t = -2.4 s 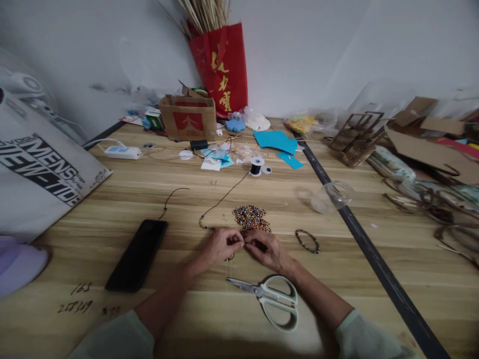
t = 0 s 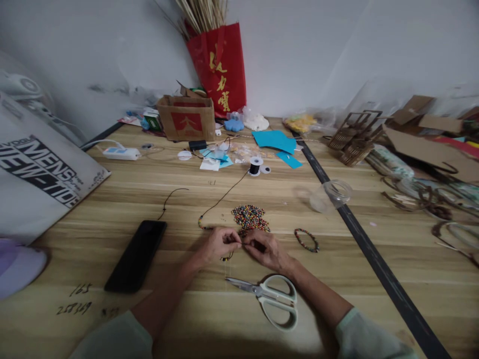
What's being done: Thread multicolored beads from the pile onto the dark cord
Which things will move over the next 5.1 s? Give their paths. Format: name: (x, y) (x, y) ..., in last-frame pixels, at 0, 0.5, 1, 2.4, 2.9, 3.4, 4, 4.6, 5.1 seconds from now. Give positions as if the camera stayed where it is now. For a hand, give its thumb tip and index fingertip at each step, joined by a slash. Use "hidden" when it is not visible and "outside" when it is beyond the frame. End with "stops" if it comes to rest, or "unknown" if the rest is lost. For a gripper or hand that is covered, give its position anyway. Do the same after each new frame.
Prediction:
dark cord strung with multicolored beads: (228, 258) (228, 258) (227, 255) (219, 245) (221, 240) (224, 242) (231, 246) (233, 253) (231, 257)
left hand: (242, 247)/(239, 246) (243, 247)/(241, 246) (244, 238)/(240, 243) (203, 216)/(202, 219) (214, 211)/(211, 214) (229, 222)/(225, 225) (239, 235)/(235, 237) (245, 245)/(238, 246) (244, 248)/(237, 250)
right hand: (246, 247)/(245, 248) (245, 247)/(244, 247) (249, 243)/(246, 246) (250, 243)/(250, 239) (255, 243)/(248, 245) (244, 248)/(243, 254) (245, 248)/(237, 247) (245, 246)/(246, 250) (255, 184)/(257, 174)

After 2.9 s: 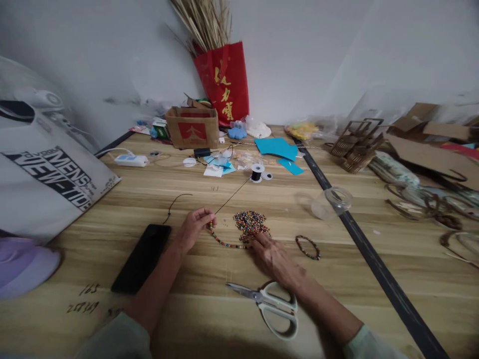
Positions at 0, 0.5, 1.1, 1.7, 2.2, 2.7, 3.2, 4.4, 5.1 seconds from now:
dark cord strung with multicolored beads: (223, 244) (226, 247) (232, 251) (234, 258) (232, 261) (240, 277) (241, 294) (236, 279) (237, 280)
white spool of dark cord: (257, 174) (257, 174) (257, 174) (257, 174) (249, 179) (249, 180) (247, 183) (253, 174) (253, 174)
left hand: (216, 216)/(213, 219) (231, 228)/(227, 230) (240, 240)/(236, 242) (246, 250)/(239, 251) (245, 253)/(238, 255) (242, 290)/(240, 287) (237, 315)/(235, 313) (230, 289)/(230, 287) (232, 294)/(232, 289)
right hand: (256, 248)/(249, 251) (245, 253)/(244, 259) (245, 253)/(239, 252) (246, 251)/(247, 256) (256, 190)/(259, 181) (253, 183)/(249, 172) (242, 177)/(252, 170) (248, 219)/(250, 222) (223, 232)/(225, 229)

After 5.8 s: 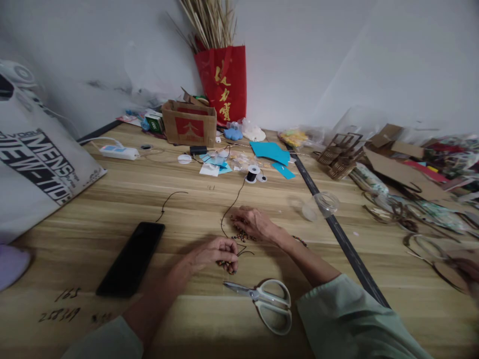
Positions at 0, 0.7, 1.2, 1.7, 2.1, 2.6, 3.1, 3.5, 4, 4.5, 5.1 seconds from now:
dark cord strung with multicolored beads: (227, 265) (229, 264) (232, 266) (232, 264) (231, 263) (232, 260) (234, 259) (235, 261) (230, 256) (234, 252) (242, 250)
left hand: (240, 260)/(233, 259) (239, 251)/(233, 251) (246, 254)/(240, 254) (246, 252)/(238, 254) (245, 250)/(237, 252) (244, 249)/(237, 250) (244, 250)/(237, 250) (237, 246)/(234, 247) (239, 245)/(234, 245) (241, 243)/(236, 246) (243, 248)/(241, 249)
right hand: (235, 222)/(235, 222) (245, 234)/(241, 234) (247, 254)/(237, 249) (254, 248)/(250, 241) (257, 241)/(256, 242) (260, 232)/(260, 236) (258, 233)/(259, 236) (247, 249)/(245, 242) (242, 242)/(239, 247) (254, 230)/(256, 232) (247, 244)/(248, 245)

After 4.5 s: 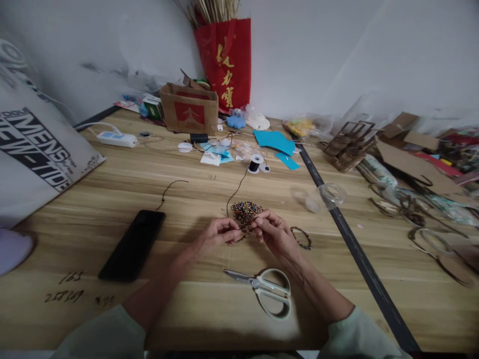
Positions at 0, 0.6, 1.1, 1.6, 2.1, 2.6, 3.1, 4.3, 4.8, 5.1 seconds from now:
dark cord strung with multicolored beads: (235, 241) (244, 240) (244, 243) (243, 247) (242, 249) (234, 253) (234, 253) (234, 252) (233, 246) (232, 246)
left hand: (243, 233)/(238, 236) (244, 238)/(242, 239) (244, 244)/(243, 246) (244, 242)/(246, 242) (246, 243)/(246, 248) (247, 237)/(246, 240) (249, 236)/(247, 241) (234, 248)/(236, 244) (226, 247)/(232, 244) (229, 238)/(233, 236)
right hand: (257, 220)/(258, 222) (249, 233)/(249, 235) (251, 241)/(250, 244) (254, 241)/(253, 245) (256, 239)/(254, 242) (258, 240)/(259, 225) (252, 244)/(246, 232) (255, 241)/(256, 243) stops

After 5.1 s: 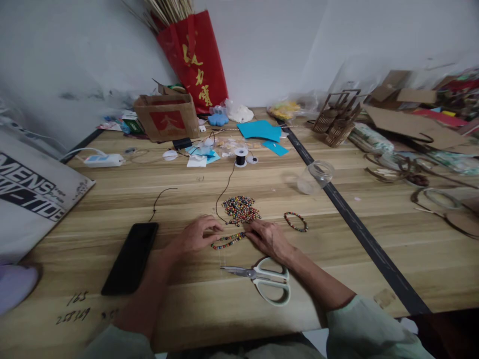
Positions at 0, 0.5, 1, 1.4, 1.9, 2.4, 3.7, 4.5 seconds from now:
left hand: (219, 236)/(222, 233) (230, 232)/(239, 232) (228, 232)/(238, 235) (228, 232)/(237, 236) (227, 233)/(237, 236) (224, 232)/(234, 238) (221, 232)/(231, 239) (218, 233)/(226, 240)

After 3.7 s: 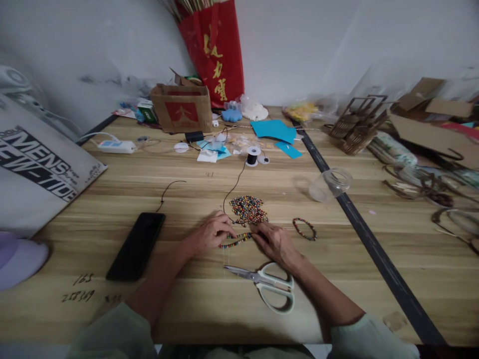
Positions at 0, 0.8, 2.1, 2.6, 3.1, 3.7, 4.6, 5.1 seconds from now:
left hand: (227, 231)/(237, 239) (224, 231)/(232, 240) (219, 230)/(227, 239) (219, 231)/(227, 239) (217, 229)/(224, 239) (216, 230)/(226, 238) (215, 231)/(222, 242) (221, 237)/(221, 241)

